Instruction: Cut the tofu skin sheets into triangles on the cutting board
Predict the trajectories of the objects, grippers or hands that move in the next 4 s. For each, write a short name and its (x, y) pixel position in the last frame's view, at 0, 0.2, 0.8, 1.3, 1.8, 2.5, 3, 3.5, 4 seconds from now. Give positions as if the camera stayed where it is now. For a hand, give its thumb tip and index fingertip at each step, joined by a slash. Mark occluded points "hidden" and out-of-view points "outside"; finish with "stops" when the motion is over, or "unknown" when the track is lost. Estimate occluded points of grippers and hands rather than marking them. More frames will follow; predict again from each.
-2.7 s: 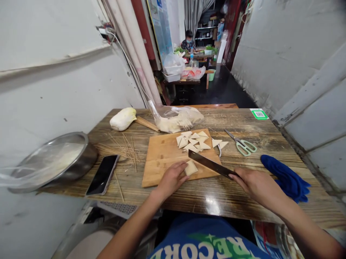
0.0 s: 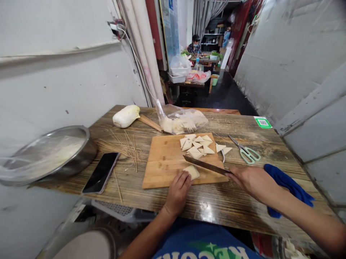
dark-bladed cleaver: (205, 165) (204, 165) (198, 170) (198, 169) (197, 168) (197, 169) (198, 168) (198, 169) (199, 171)
right hand: (229, 174)/(234, 177) (227, 173)/(232, 176) (224, 179)/(229, 183) (223, 175)/(230, 178) (222, 174)/(230, 178) (222, 174)/(229, 177) (222, 173)/(228, 176) (222, 174)/(227, 177) (221, 177)/(225, 178)

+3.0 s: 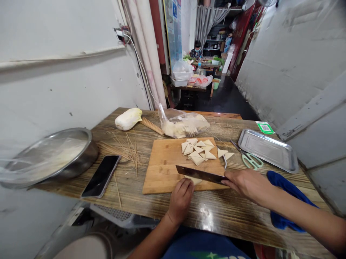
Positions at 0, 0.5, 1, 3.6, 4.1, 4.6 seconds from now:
dark-bladed cleaver: (199, 174) (200, 175) (200, 176) (142, 129) (143, 128) (143, 133)
square stack of tofu skin: (194, 180) (194, 180) (195, 180) (195, 160) (195, 160) hidden
right hand: (224, 180)/(230, 183) (224, 181)/(229, 184) (223, 184)/(227, 185) (138, 140)/(143, 137) (136, 141)/(141, 138) (145, 146)/(148, 141)

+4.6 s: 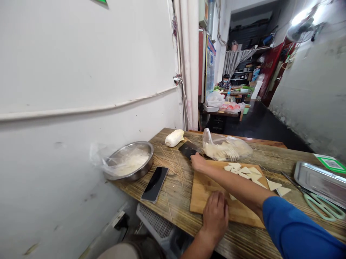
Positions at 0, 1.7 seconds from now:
dark-bladed cleaver: (189, 151) (181, 153)
left hand: (224, 207)/(224, 194) (189, 177)/(189, 171)

